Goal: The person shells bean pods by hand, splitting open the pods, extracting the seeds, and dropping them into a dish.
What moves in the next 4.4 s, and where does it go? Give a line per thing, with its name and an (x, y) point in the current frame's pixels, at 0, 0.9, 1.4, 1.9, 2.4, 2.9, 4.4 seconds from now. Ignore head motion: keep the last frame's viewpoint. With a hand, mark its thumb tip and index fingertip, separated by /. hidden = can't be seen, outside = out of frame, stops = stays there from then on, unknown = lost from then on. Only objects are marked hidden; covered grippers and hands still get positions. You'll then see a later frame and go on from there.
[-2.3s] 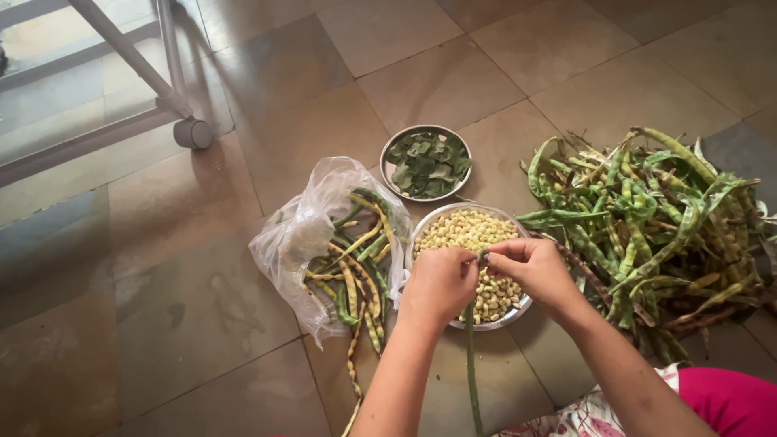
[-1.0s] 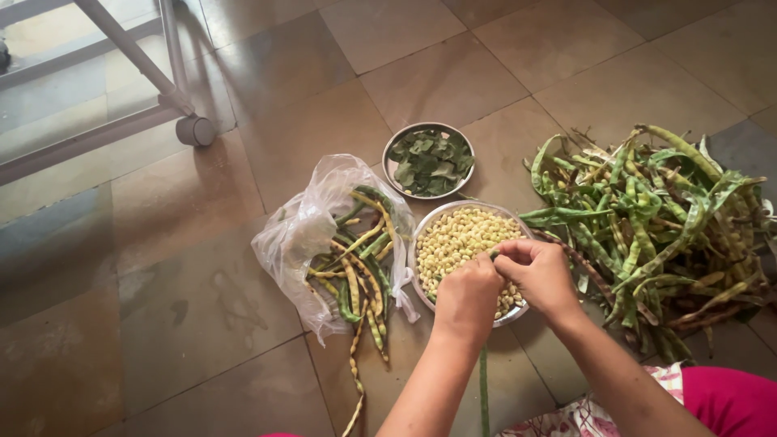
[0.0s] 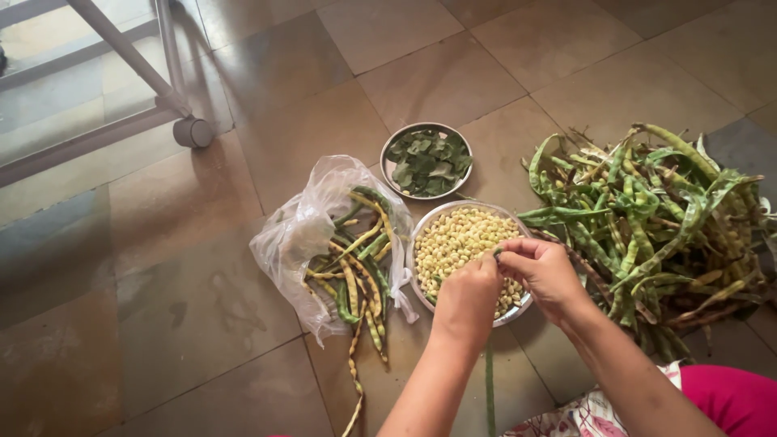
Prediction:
long green bean pod: (489, 348) (482, 346) (497, 264) (498, 264) (489, 261) (418, 340) (479, 251)
left hand: (494, 274)/(490, 267) (486, 271)/(492, 253) (493, 266)/(487, 266) (485, 259)/(490, 262) (480, 255)/(486, 261) (483, 264)/(488, 276) (469, 243)/(492, 266)
right hand: (503, 255)/(498, 249) (504, 250)/(503, 248) (514, 256)/(508, 254) (513, 259)/(500, 261) (510, 253)/(496, 253) (512, 257)/(495, 256) (577, 234)/(576, 221)

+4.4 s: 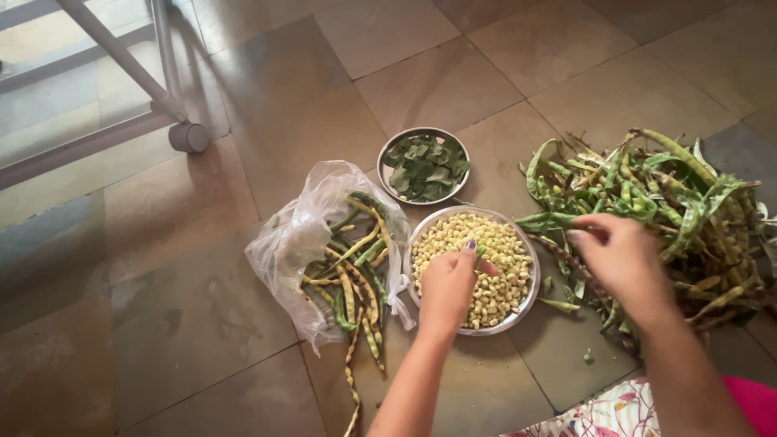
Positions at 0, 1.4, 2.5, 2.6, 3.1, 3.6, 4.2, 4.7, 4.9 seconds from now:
long green bean pod: (478, 255) (424, 339) (409, 320) (408, 321) (399, 326) (399, 332) (453, 252) (432, 342) (462, 338)
left hand: (468, 247)/(491, 270) (481, 253)/(492, 268) (476, 249)/(479, 265) (476, 250)/(477, 270) (462, 250)/(473, 274) (457, 247)/(470, 270) (475, 260)/(468, 265) (457, 261)/(427, 235) (470, 281)/(464, 252)
right hand: (576, 237)/(575, 225) (506, 257)/(497, 251) (499, 257)/(491, 255) (500, 254)/(492, 256) (501, 258)/(499, 268) (498, 263)/(494, 264) (499, 262)/(491, 257) (611, 229)/(629, 202) (624, 225)/(637, 204)

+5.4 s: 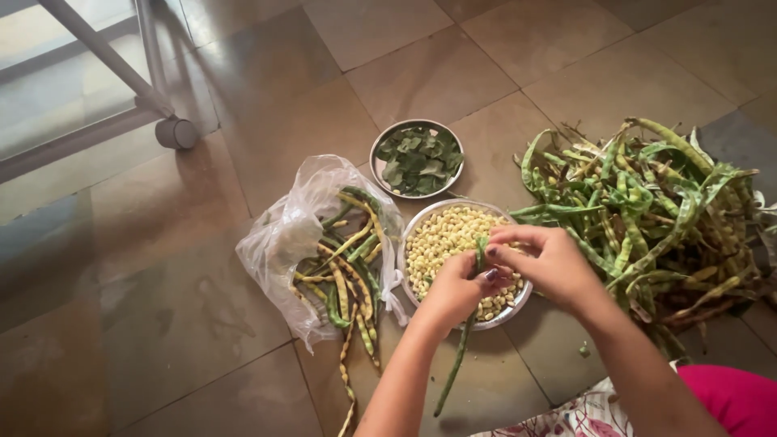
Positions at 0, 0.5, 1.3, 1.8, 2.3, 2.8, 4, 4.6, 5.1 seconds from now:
long green bean pod: (466, 329) (479, 263) (452, 335) (478, 254) (422, 335) (424, 336) (483, 250) stops
left hand: (496, 271)/(506, 264) (483, 278)/(490, 270) (483, 268)/(477, 255) (476, 266)/(475, 253) (478, 269)/(476, 252) (473, 262)/(473, 252) (473, 252)/(486, 263) (468, 251)/(464, 258) (470, 252)/(466, 256)
right hand: (500, 253)/(494, 243) (492, 257)/(489, 250) (496, 252)/(490, 257) (492, 253)/(486, 256) (496, 251)/(494, 260) (494, 252)/(492, 255) (500, 249)/(491, 255) (489, 252)/(488, 243) (490, 250)/(492, 241)

